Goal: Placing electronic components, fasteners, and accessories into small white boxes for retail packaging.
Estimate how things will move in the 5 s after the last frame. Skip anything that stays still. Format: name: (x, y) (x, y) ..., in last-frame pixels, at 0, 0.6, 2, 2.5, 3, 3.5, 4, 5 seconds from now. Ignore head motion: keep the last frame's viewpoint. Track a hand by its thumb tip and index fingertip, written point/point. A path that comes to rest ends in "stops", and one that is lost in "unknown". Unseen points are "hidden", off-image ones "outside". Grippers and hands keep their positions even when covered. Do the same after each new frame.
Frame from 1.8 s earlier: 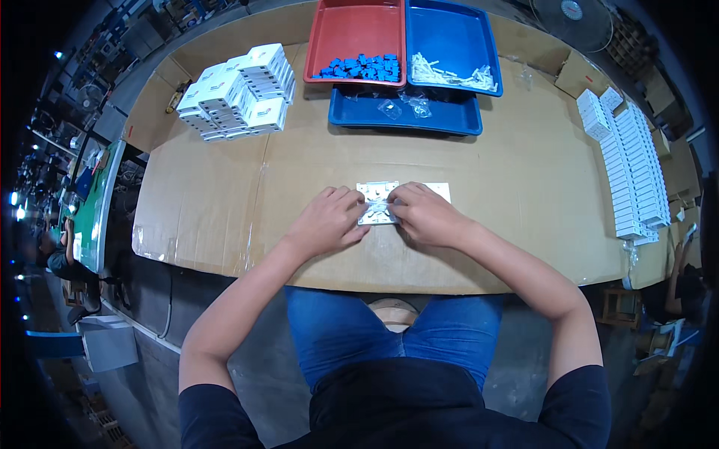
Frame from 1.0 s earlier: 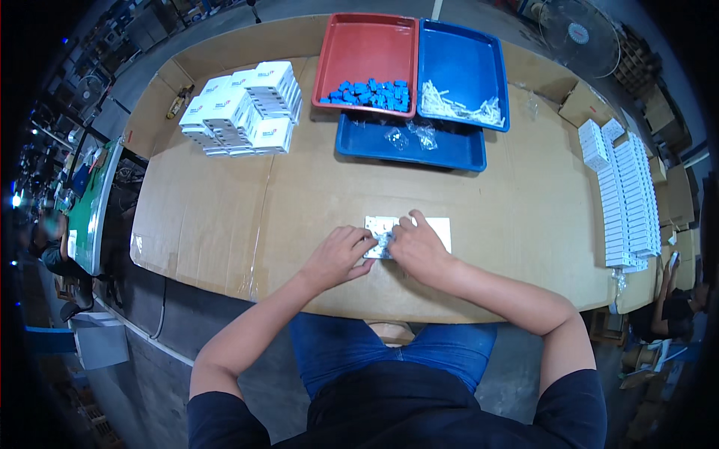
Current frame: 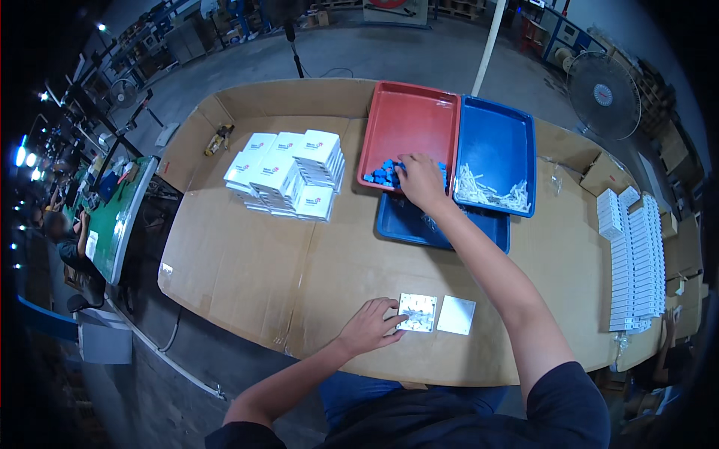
white plastic box base: (417, 312) (417, 312) (417, 312) (417, 312) (417, 312) (414, 314) (406, 319) (428, 344)
white square box lid: (456, 315) (456, 315) (456, 315) (456, 315) (456, 315) (456, 316) (470, 308) (508, 309)
small blue connector: hidden (411, 168) (442, 306) (410, 304) (411, 302) (421, 296) (410, 303) (437, 355)
small clear bag of screws: (417, 314) (417, 314) (417, 314) (416, 314) (416, 314) (416, 314) (403, 315) (423, 336)
left hand: (400, 332)/(405, 316) (403, 331)/(403, 296) (409, 334)/(406, 295) (411, 334)/(407, 293) (410, 335)/(407, 294) (406, 331)/(400, 294) (402, 329)/(387, 291) (402, 320)/(440, 322)
right hand: (397, 170)/(402, 166) (411, 167)/(413, 163) (449, 307)/(444, 302) (410, 314)/(414, 303) (411, 314)/(414, 303) (454, 320)/(456, 300) (481, 313)/(479, 308) (533, 300)/(503, 280)

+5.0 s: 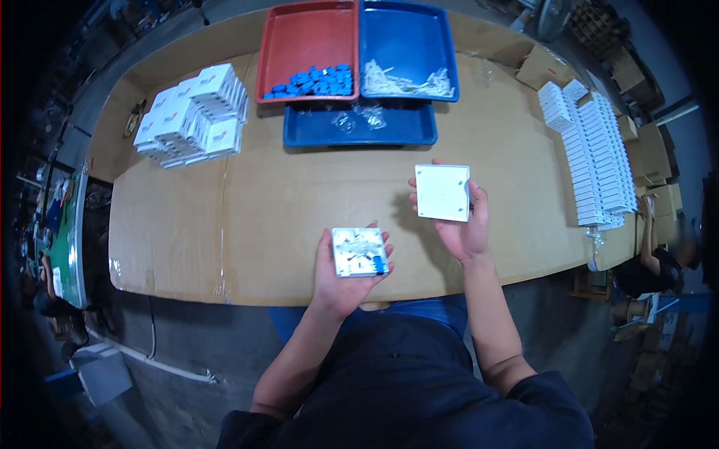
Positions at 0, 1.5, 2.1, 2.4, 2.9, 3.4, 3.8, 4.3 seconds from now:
white plastic box base: (359, 251) (369, 250) (376, 247) (374, 247) (367, 247) (363, 242) (363, 242) (361, 248)
white square box lid: (443, 192) (402, 211) (380, 215) (372, 224) (365, 230) (363, 225) (363, 225) (363, 242)
small blue connector: (379, 265) (388, 264) (396, 257) (394, 257) (386, 256) (380, 251) (380, 251) hidden
small clear bag of screws: (358, 247) (369, 247) (375, 244) (371, 244) hidden hidden hidden hidden
left hand: (329, 233)/(373, 227) (337, 231)/(363, 215) (345, 226)/(385, 220) (342, 227)/(384, 219) (344, 227)/(376, 219) (341, 221)/(371, 216) stops
right hand: (472, 179)/(431, 164) (414, 199)/(386, 188) (391, 216)/(371, 205) (379, 228)/(361, 214) (364, 236)/(350, 224) (353, 223)/(346, 222) (354, 221)/(347, 223) (362, 254)/(350, 223)

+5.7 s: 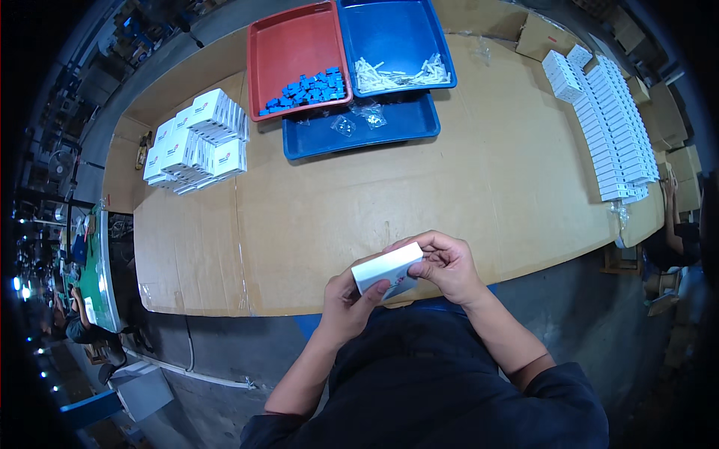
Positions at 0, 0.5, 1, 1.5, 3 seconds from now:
white plastic box base: (388, 271) (385, 256) (386, 258) (386, 262) (405, 272)
white square box lid: (390, 281) (387, 267) (387, 268) (388, 271) (408, 278)
left hand: (386, 283)/(385, 257) (374, 266)/(343, 222) (383, 277)/(371, 249) (382, 281)/(373, 253) (329, 263)/(387, 243)
right hand: (410, 274)/(400, 250) (398, 269)/(397, 231) (400, 277)/(397, 247) (400, 279)/(396, 250) (424, 279)/(420, 251)

